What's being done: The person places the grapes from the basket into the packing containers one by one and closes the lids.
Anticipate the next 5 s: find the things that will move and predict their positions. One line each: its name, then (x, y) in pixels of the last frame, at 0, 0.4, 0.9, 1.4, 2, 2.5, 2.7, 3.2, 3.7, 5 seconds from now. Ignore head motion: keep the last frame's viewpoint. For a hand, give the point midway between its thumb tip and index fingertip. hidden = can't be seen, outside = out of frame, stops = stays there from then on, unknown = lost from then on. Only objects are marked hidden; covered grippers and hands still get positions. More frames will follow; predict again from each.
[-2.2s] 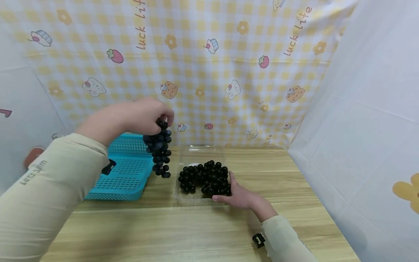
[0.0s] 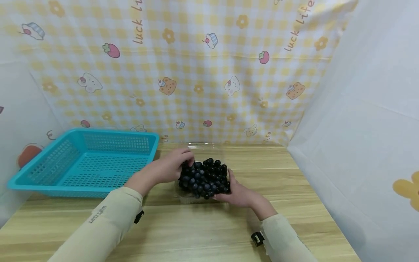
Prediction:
bunch of blue-black grapes: (198, 180) (196, 181) (199, 186) (200, 187) (204, 185) stops
left hand: (181, 165) (179, 170) (177, 182) (182, 196) (191, 191) (189, 194) (189, 193) (190, 194) (189, 194) (194, 177)
right hand: (220, 183) (220, 182) (220, 183) (220, 183) (218, 183) (217, 180) (217, 180) (217, 180) (218, 182) (214, 177)

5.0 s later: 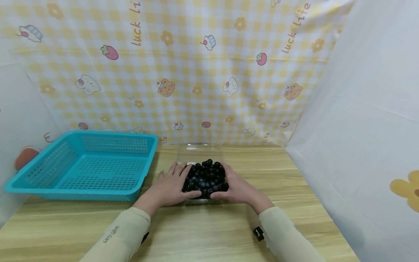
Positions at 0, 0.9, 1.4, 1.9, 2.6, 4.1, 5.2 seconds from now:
left hand: (193, 178) (192, 178) (192, 179) (191, 178) (176, 156) (173, 151) (169, 163)
right hand: (213, 178) (214, 177) (215, 176) (215, 178) (211, 159) (223, 147) (232, 162)

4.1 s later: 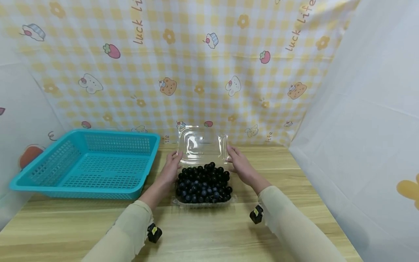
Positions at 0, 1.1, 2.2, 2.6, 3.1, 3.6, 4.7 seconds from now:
bunch of blue-black grapes: (201, 192) (201, 192) (201, 192) (201, 192) (202, 189) (202, 183) (201, 170)
clear plastic clamshell container: (203, 172) (204, 181) (204, 183) (204, 184) (204, 184) (204, 178) (202, 166)
left hand: (175, 150) (171, 162) (180, 197) (179, 194) (171, 199) (171, 189) (173, 184)
right hand: (226, 146) (234, 162) (222, 192) (221, 197) (230, 196) (231, 188) (226, 180)

